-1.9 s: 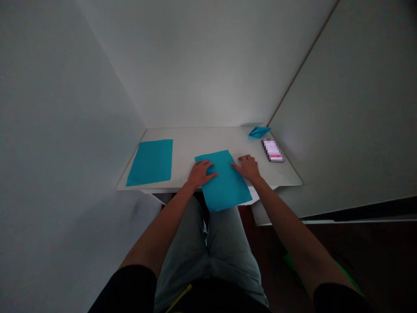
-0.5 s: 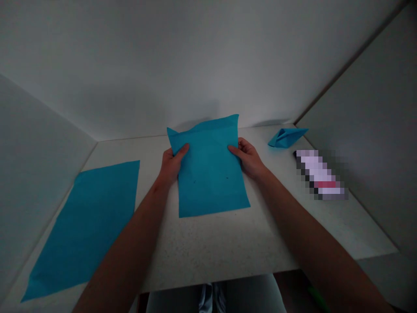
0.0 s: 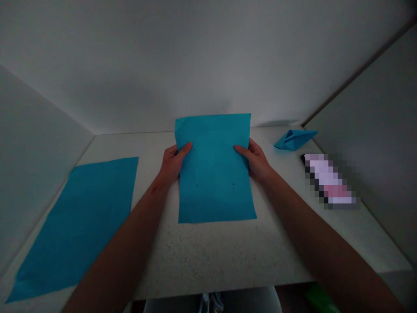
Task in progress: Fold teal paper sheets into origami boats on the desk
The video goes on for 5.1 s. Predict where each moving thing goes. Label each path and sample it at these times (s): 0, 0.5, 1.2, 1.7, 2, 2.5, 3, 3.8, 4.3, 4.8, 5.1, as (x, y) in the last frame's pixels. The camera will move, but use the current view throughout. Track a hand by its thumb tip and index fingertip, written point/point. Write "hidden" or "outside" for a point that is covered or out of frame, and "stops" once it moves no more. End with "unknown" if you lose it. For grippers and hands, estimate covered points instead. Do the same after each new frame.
teal paper sheet: (214, 169) (213, 168) (215, 174) (214, 172) (214, 173) (215, 172) (214, 174) (215, 174) (217, 174) (222, 159) (214, 151)
left hand: (191, 143)/(192, 147) (187, 141)/(191, 142) (189, 139)/(189, 141) (188, 138)/(188, 139) (186, 138)/(188, 139) (187, 137)/(188, 139) (187, 137)/(188, 137) (187, 138)/(189, 139) (188, 139)/(189, 141) (203, 150)/(201, 149) (199, 144)/(195, 145)
right hand: (235, 147)/(233, 138) (234, 147)/(233, 138) (234, 145)/(233, 138) (236, 143)/(232, 136) (236, 143)/(233, 136) (234, 149)/(231, 137) (231, 155)/(228, 142) (236, 152)/(232, 142) (237, 146)/(232, 140) (245, 138)/(240, 130) (233, 147)/(231, 139)

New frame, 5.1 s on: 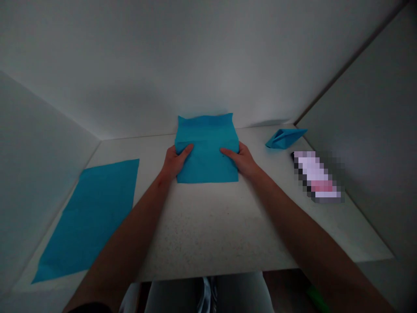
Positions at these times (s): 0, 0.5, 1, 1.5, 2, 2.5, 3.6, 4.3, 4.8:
left hand: (193, 145)/(191, 146) (189, 142)/(186, 149) (192, 148)/(191, 144) (193, 150)/(193, 145) (195, 158)/(198, 149) (195, 156)/(198, 148) (196, 151)/(195, 146) (189, 142)/(192, 142) (183, 139)/(183, 138)

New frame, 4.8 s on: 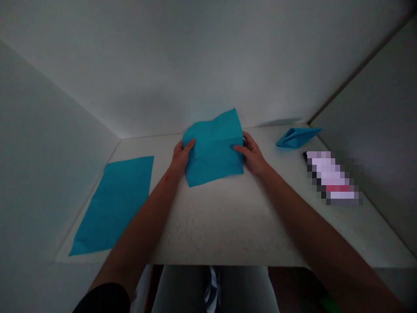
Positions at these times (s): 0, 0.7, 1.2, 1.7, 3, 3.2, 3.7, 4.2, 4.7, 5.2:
teal paper sheet: (214, 150) (128, 192) (123, 198) stops
teal origami boat paper: (297, 137) (297, 137) (297, 137) hidden (231, 148) (229, 155) (223, 153) (224, 154) (222, 156) (221, 149)
left hand: (195, 137)/(195, 136) (121, 186)/(109, 171) (171, 157)/(163, 145) unknown
right hand: (234, 145)/(234, 131) (236, 141)/(232, 136) (237, 139)/(231, 141) (231, 140)/(230, 142) (235, 141)/(233, 128) (236, 140)/(227, 136) (233, 141)/(231, 152) (228, 149)/(226, 141) (229, 151)/(225, 141) (233, 145)/(234, 136)

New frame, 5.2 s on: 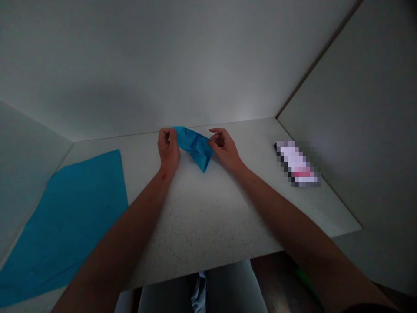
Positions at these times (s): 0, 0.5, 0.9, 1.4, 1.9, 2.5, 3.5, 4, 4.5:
teal origami boat paper: (195, 146) (201, 144) (208, 140) (208, 141) (210, 134) (213, 140) (215, 156) (208, 158) (198, 198)
left hand: (173, 127)/(174, 137) (194, 136)/(193, 141) (202, 144)/(207, 131) (194, 137)/(200, 137) (178, 128)/(180, 140) (177, 127)/(176, 138) (163, 127)/(166, 129) (215, 149)/(207, 136) (194, 186)/(195, 167)
right hand: (208, 142)/(208, 132) (215, 136)/(218, 130) (207, 141)/(211, 135) (220, 134)/(220, 140) (251, 122)/(244, 128) (256, 116)/(254, 125) (270, 116)/(262, 125) (218, 141)/(219, 145) (203, 166)/(198, 156)

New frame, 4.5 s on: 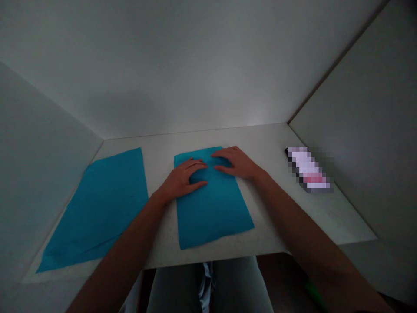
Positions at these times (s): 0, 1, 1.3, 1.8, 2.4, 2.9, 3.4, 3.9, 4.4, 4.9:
teal origami boat paper: (210, 195) (209, 179) (209, 178) (210, 174) (206, 166) (205, 170) (205, 171) (204, 171) (206, 171) (206, 168)
left hand: (207, 184)/(208, 167) (206, 183)/(201, 157) (200, 186)/(194, 154) (197, 179)/(195, 158) (187, 158)/(183, 159) (197, 168)/(197, 158) (200, 187)/(204, 169) (199, 175)/(200, 169) (199, 185)/(202, 170) (193, 170)/(194, 162)
right hand: (215, 166)/(210, 157) (210, 178)/(204, 155) (221, 183)/(214, 150) (220, 173)/(214, 156) (221, 154)/(222, 150) (216, 158)/(211, 160) (215, 189)/(206, 165) (215, 175)/(210, 169) (218, 185)/(210, 169) (218, 168)/(215, 159)

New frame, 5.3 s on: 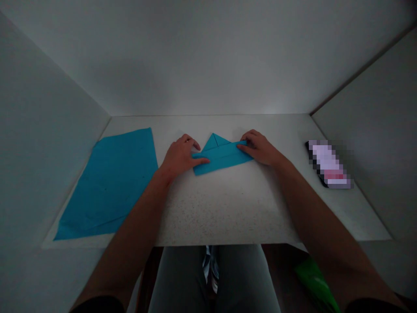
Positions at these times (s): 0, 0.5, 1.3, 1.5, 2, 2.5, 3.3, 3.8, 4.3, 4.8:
teal origami boat paper: (220, 154) (223, 145) (222, 145) (221, 150) (221, 156) (222, 160) (222, 160) (221, 156) (219, 148) (224, 136)
left hand: (208, 161)/(199, 150) (202, 147)/(197, 147) (200, 148)/(204, 147) (199, 155)/(202, 150) (200, 157)/(198, 155) (201, 161)/(196, 144) (197, 155)/(199, 152) (195, 150)/(196, 145) (191, 141)/(199, 137) (198, 140)/(201, 137)
right hand: (237, 146)/(240, 144) (244, 136)/(247, 134) (247, 137)/(248, 135) (244, 148)/(243, 147) (242, 153)/(239, 151) (240, 159)/(234, 139) (242, 155)/(243, 150) (242, 148)/(246, 144) (246, 138)/(242, 138) (248, 137)/(249, 134)

